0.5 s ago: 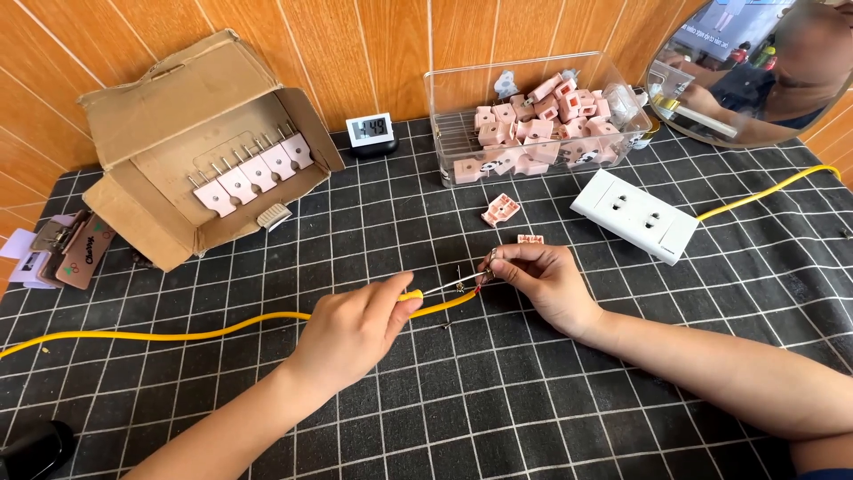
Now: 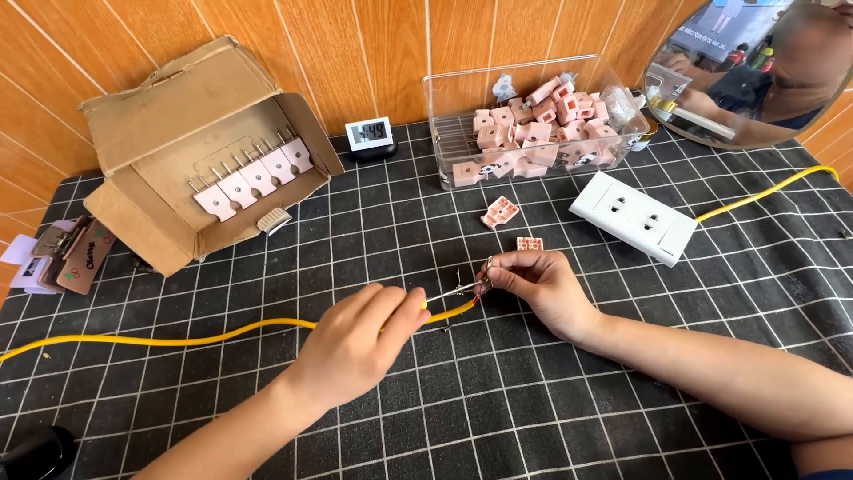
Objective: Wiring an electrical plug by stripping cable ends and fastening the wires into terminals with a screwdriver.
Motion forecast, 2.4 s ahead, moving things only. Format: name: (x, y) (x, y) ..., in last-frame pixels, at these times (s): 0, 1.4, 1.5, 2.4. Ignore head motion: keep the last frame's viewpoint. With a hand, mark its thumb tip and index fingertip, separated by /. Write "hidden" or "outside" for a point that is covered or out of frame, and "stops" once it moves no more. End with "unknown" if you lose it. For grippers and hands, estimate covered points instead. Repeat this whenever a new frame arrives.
yellow-handled screwdriver: (424, 303) (412, 313) (412, 315) (415, 321)
metal plug prong terminal: (486, 271) (458, 234) stops
left hand: (425, 312)/(420, 297) (422, 320)/(421, 311) stops
right hand: (491, 274)/(482, 274) (475, 302)/(461, 285) (474, 310)/(456, 291) (486, 296)/(473, 289)

